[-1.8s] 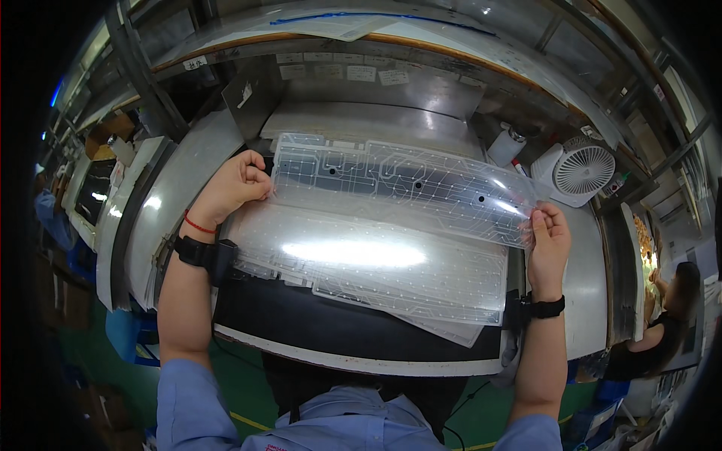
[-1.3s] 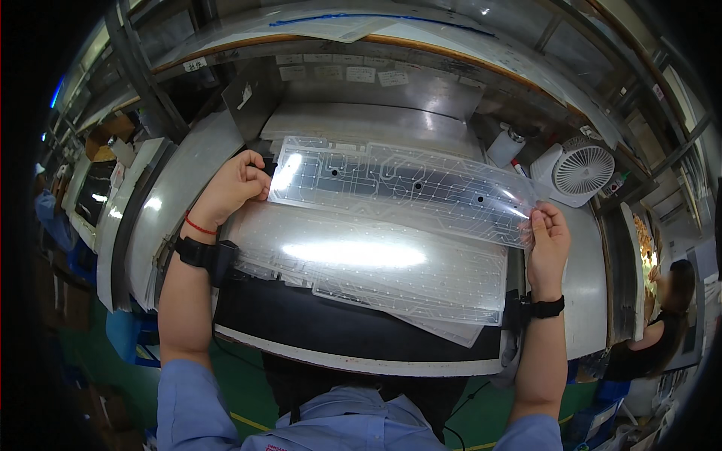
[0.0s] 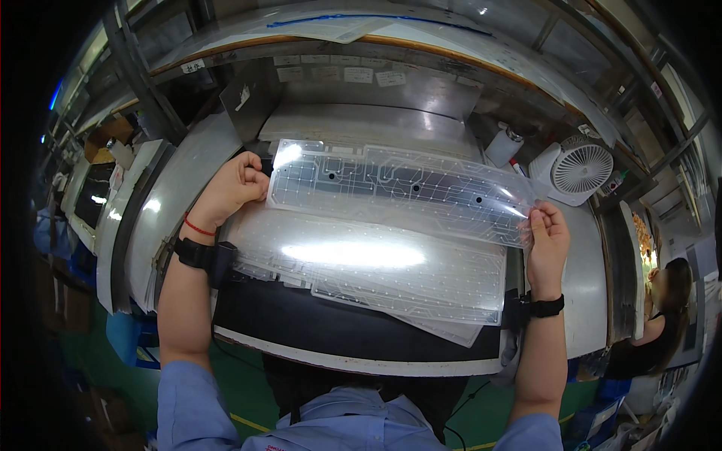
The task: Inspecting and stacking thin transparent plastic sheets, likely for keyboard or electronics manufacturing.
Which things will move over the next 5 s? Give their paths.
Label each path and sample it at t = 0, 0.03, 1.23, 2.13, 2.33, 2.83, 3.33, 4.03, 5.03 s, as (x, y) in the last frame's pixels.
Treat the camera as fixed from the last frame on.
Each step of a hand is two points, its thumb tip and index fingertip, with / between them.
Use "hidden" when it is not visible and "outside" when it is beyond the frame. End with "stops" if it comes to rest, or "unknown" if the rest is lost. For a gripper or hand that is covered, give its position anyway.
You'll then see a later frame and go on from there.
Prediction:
transparent keyboard circuit sheet: (402, 187) (402, 187) (381, 234) (377, 144) stops
transparent keyboard circuit sheet: (370, 260) (370, 260) (370, 260) (370, 260) (368, 241) (377, 241) (387, 213) (388, 188) (389, 190)
left hand: (265, 185)/(262, 170) (265, 183)/(263, 169) (264, 162)/(272, 170) (245, 147)/(255, 141) (248, 149)/(259, 145) (260, 162)/(277, 171) (268, 168)/(280, 167) (264, 156)/(270, 161) (262, 160)/(270, 157)
right hand: (536, 213)/(535, 204) (536, 212)/(535, 204) (506, 230)/(502, 228) (482, 265)/(490, 252) (484, 270)/(490, 257) (510, 220)/(511, 217) (519, 217)/(519, 211) (524, 212)/(516, 217) (525, 214)/(522, 201)

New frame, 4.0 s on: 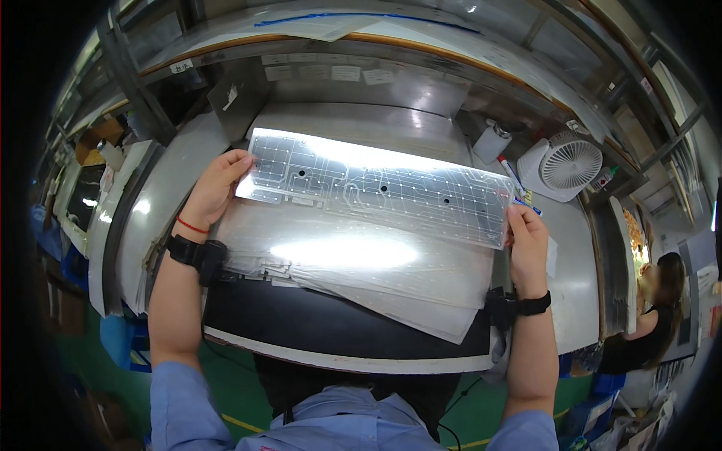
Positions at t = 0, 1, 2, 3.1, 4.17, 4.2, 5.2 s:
right hand: (512, 208)/(504, 213) (513, 210)/(510, 197) (459, 256)/(457, 250) (461, 255)/(458, 249) (465, 252)/(468, 242) (469, 248)/(474, 238) (513, 206)/(507, 208)

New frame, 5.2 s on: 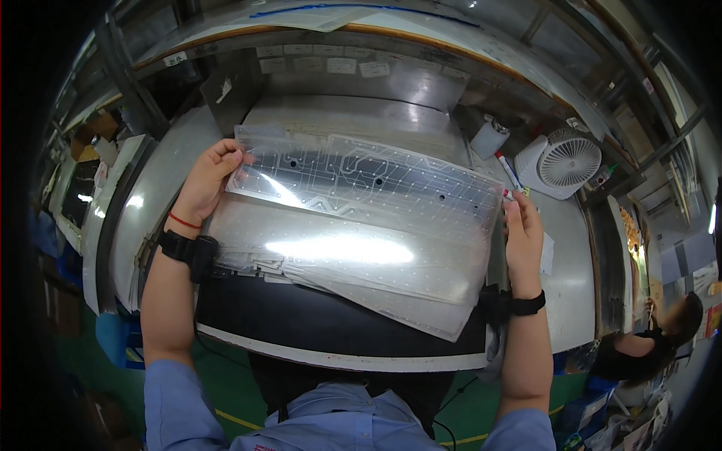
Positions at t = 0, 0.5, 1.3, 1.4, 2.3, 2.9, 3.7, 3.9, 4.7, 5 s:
transparent keyboard circuit sheet: (367, 182) (367, 184) (369, 174) (362, 168) (358, 134) (358, 134) (358, 134) hidden hidden hidden
transparent keyboard circuit sheet: (350, 241) (350, 241) (350, 241) (350, 241) (362, 219) (375, 182) (366, 190) (370, 180) (373, 180) (378, 177)
left hand: (238, 153)/(244, 151) (236, 145)/(243, 152) (240, 149)/(248, 149) (233, 146)/(241, 146) (229, 138)/(245, 137) (243, 153)/(252, 157) (230, 143)/(242, 143) (239, 148)/(250, 141) (243, 154)/(254, 151) (245, 175)/(253, 159)

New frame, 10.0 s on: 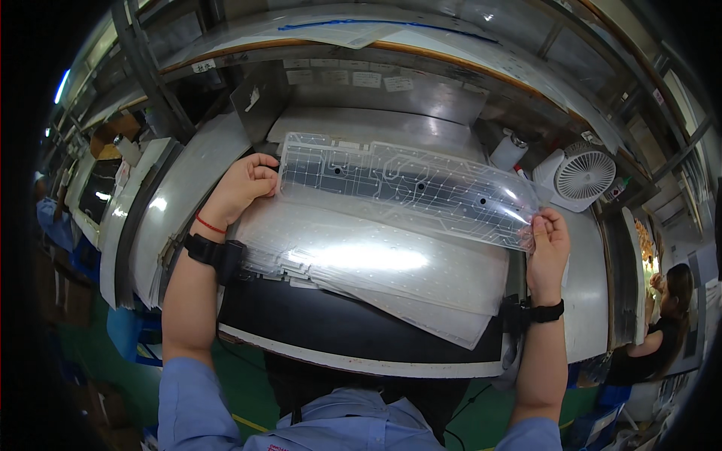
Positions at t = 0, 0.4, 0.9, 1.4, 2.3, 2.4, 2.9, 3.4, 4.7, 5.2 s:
transparent keyboard circuit sheet: (407, 187) (404, 189) (399, 191) (399, 190) (399, 190) (399, 190) (403, 188) (398, 180) (381, 146) (381, 146)
transparent keyboard circuit sheet: (372, 249) (372, 249) (372, 249) (372, 249) (372, 249) (372, 249) (372, 249) (372, 249) (378, 243) (381, 234)
left hand: (275, 179)/(279, 165) (285, 188)/(285, 165) (280, 202)/(288, 169) (285, 202)/(288, 173) (285, 187)/(288, 169) (287, 188)/(290, 171) (268, 157)/(279, 166) (260, 152)/(265, 156) (251, 149)/(259, 140) (282, 182)/(289, 170)
right hand: (538, 218)/(538, 212) (535, 219)/(535, 212) (530, 220)/(531, 212) (528, 220)/(529, 213) (528, 221)/(529, 213) (528, 220)/(529, 212) (532, 220)/(532, 212) (535, 222)/(535, 214) (498, 246)/(497, 237) (507, 233)/(505, 224)

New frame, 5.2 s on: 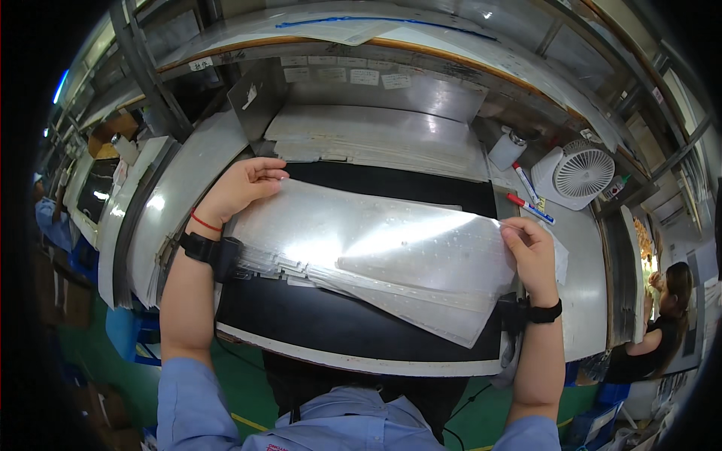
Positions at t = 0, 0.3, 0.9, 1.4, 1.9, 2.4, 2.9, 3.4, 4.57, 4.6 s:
transparent keyboard circuit sheet: (378, 232) (378, 234) (382, 221) (384, 193) (390, 187) (392, 194) (393, 191) (392, 192) (392, 178) (393, 176)
left hand: (279, 180)/(285, 168) (274, 174)/(280, 164) (266, 157)/(284, 168) (262, 158)/(270, 159) (249, 147)/(260, 151) (265, 160)/(272, 156) (265, 158)/(276, 159) (259, 148)/(276, 160) (256, 153)/(263, 157) (253, 151)/(261, 156)
right hand: (505, 231)/(503, 222) (501, 234)/(499, 225) (509, 223)/(506, 214) (519, 215)/(512, 213) (533, 214)/(523, 214) (524, 218)/(524, 204) (522, 219)/(521, 214) (522, 219)/(520, 213) (530, 216)/(523, 216) (532, 216)/(525, 217)

